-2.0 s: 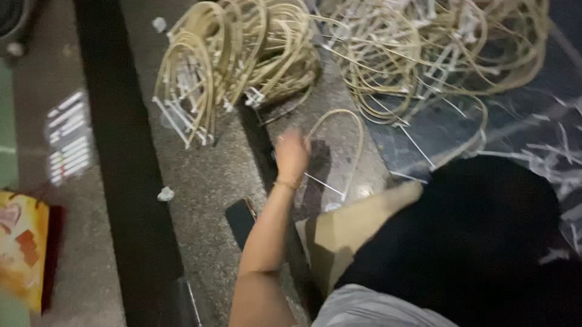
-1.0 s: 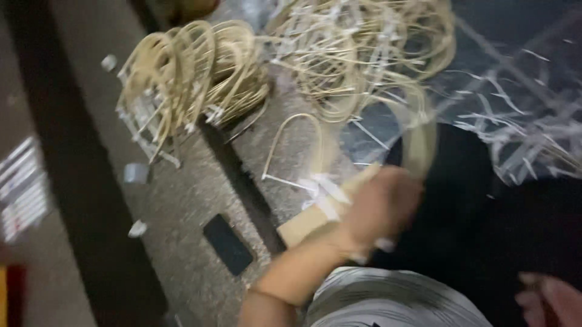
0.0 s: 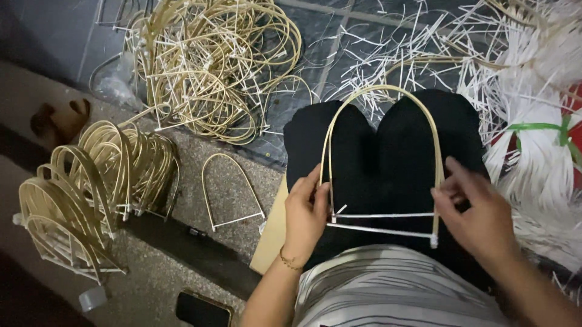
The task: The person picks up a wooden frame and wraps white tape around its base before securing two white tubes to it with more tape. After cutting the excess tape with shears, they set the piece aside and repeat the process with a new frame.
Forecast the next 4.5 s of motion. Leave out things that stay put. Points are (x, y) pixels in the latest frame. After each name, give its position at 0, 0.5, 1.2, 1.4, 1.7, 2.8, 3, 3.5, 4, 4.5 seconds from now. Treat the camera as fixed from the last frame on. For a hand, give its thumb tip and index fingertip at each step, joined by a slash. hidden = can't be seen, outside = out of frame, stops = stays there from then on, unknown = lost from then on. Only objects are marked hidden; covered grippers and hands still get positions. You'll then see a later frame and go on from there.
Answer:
pair of arched wooden frames with white crossbars: (382, 168) (389, 165) (397, 159) (397, 157) (397, 159) (382, 168) (385, 168) (371, 193) (379, 122) (415, 131)
left hand: (328, 188)/(325, 170) (335, 187)/(330, 172) (338, 184)/(335, 169) (338, 183)/(335, 167) (335, 179)/(332, 166) (327, 186)/(329, 174) (327, 192)/(333, 180) (334, 208)/(343, 195) (306, 191)/(301, 173) (347, 167)/(345, 150)
right hand: (433, 198)/(445, 164) (443, 185)/(447, 158) (449, 181)/(456, 153) (449, 181)/(456, 152) (453, 188)/(470, 152) (436, 205)/(442, 173) (429, 203)/(431, 160) (391, 240)/(388, 165) (457, 166)/(453, 130) (462, 161)/(472, 137)

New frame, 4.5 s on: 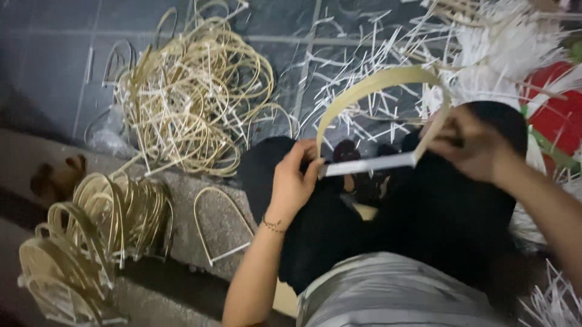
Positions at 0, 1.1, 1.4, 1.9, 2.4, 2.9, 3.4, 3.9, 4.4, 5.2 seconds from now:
pair of arched wooden frames with white crossbars: (380, 120) (367, 144) (362, 158) (362, 149) (372, 158) (344, 161) (261, 162) (277, 160) (363, 163) (353, 177)
white tape strip: hidden hidden hidden hidden hidden hidden hidden hidden (543, 143) (411, 238)
left hand: (321, 162)/(316, 146) (320, 166)/(317, 151) (312, 164)/(311, 150) (311, 163)/(309, 150) (346, 173)/(343, 147) (301, 174)/(301, 156) (229, 172)/(233, 154) (233, 170)/(237, 155) (325, 174)/(327, 157) (340, 188)/(336, 167)
right hand: (431, 142)/(437, 118) (418, 155)/(420, 134) (413, 165)/(412, 144) (412, 159)/(413, 139) (425, 170)/(433, 145) outside outside/(576, 273) outside (523, 146)/(519, 138) (364, 210)/(361, 204)

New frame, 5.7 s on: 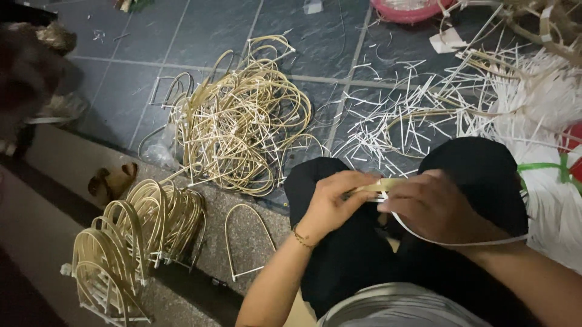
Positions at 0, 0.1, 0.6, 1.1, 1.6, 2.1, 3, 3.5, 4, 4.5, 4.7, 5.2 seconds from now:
pair of arched wooden frames with white crossbars: (386, 187) (385, 186) (398, 197) (380, 193) (396, 203) (386, 202) (404, 208) (396, 200) (404, 209) (389, 202) (395, 200) (395, 199)
white tape strip: (432, 242) (431, 229) (382, 196) (376, 196) (396, 159) (383, 206) (371, 188) (389, 203) (375, 182) (392, 207) (387, 205) (349, 186)
left hand: (373, 195)/(374, 178) (373, 194)/(375, 180) (380, 206)/(381, 188) (373, 201)/(377, 188) (382, 217)/(381, 196) (382, 213)/(385, 200) (387, 222)/(390, 201) (389, 211)/(391, 200) (391, 225)/(387, 198) (388, 214)/(390, 201) (389, 214)/(390, 202) (377, 217)/(367, 200)
right hand: (389, 211)/(386, 205) (387, 206)/(384, 199) (378, 181)/(383, 193) (386, 229)/(378, 220) (376, 174)/(388, 191) (416, 204)/(420, 200) (383, 173)/(396, 190) (405, 239)/(395, 232) (382, 174)/(390, 189) (421, 205)/(414, 198) (408, 244)/(396, 237) (354, 179)/(364, 181)

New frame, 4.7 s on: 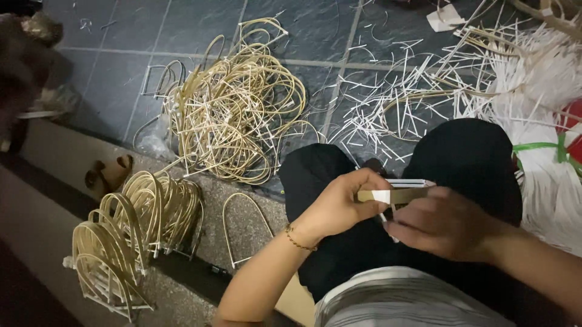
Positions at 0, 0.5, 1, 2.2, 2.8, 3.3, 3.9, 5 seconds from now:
pair of arched wooden frames with white crossbars: (393, 193) (392, 193) (393, 195) (398, 200) (398, 202) (393, 199) (397, 199) (382, 201)
white tape strip: (385, 199) (345, 180) (336, 169) (400, 183) (408, 165) (391, 214) (424, 219) (395, 184)
left hand: (386, 208)/(387, 195) (375, 211)/(364, 194) (369, 206)/(367, 190) (389, 217)/(381, 198) (381, 214)/(389, 198) (382, 212)/(390, 200) (396, 213)/(388, 195) (396, 211)/(374, 191)
right hand: (406, 238)/(394, 231) (350, 173)/(361, 174) (348, 173)/(356, 175) (408, 174)/(407, 179) (409, 174)/(409, 171) (405, 236)/(394, 231) (416, 157)/(400, 151) (387, 187)/(382, 170)

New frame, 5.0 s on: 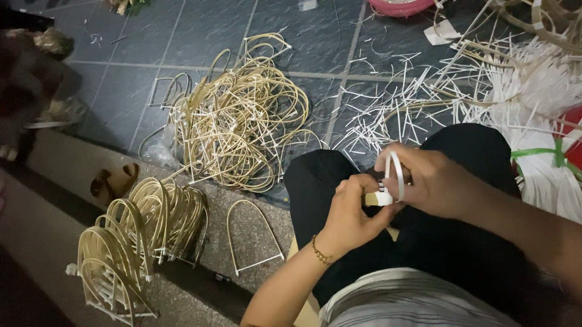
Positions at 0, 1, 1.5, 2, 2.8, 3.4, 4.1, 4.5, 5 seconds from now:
pair of arched wooden frames with white crossbars: (382, 197) (379, 199) (378, 200) (377, 200) (380, 201) (386, 194) (396, 183) (382, 188) (384, 176)
white tape strip: (394, 180) (386, 181) (387, 184) (387, 184) (385, 184) (379, 178) (401, 216) (377, 223) (416, 168)
left hand: (395, 207)/(374, 187) (397, 207)/(372, 192) (397, 208)/(372, 191) (393, 209)/(370, 190) (392, 209)/(369, 189) (389, 197)/(367, 178) (372, 177)/(369, 162) (384, 188)/(381, 170) (400, 186)/(392, 166)
right hand: (386, 182)/(381, 166) (379, 186)/(378, 174) (377, 188)/(377, 177) (379, 192)/(376, 177) (376, 193)/(377, 187) (385, 192)/(380, 174) (426, 230)/(427, 218) (385, 222)/(378, 215) (410, 169)/(403, 158)

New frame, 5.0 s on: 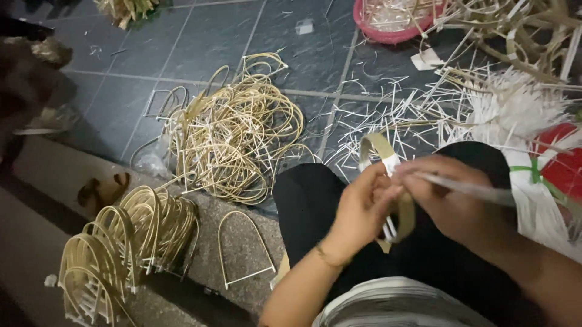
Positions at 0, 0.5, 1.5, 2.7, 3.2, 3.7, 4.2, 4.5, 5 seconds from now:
pair of arched wooden frames with white crossbars: (387, 182) (395, 214) (364, 205) (416, 206) (461, 216) (450, 205) (402, 170) (379, 170) (385, 175)
white tape strip: (418, 174) (417, 206) (320, 119) (372, 189) (385, 201) (383, 198) (374, 198) (388, 191) (426, 172)
left hand: (402, 192)/(395, 173) (382, 216)/(385, 195) (299, 163)/(301, 156) (360, 194)/(366, 192) (375, 198)/(380, 194) (377, 198)/(382, 196) (374, 203)/(378, 200) (368, 198)/(375, 196) (377, 202)/(382, 196)
right hand: (412, 175)/(405, 164) (430, 213)/(409, 205) (433, 191)/(430, 183) (387, 202)/(385, 193) (396, 212)/(389, 199) (392, 210)/(382, 199) (398, 197)/(393, 184) (411, 193)/(405, 184) (444, 160)/(452, 163)

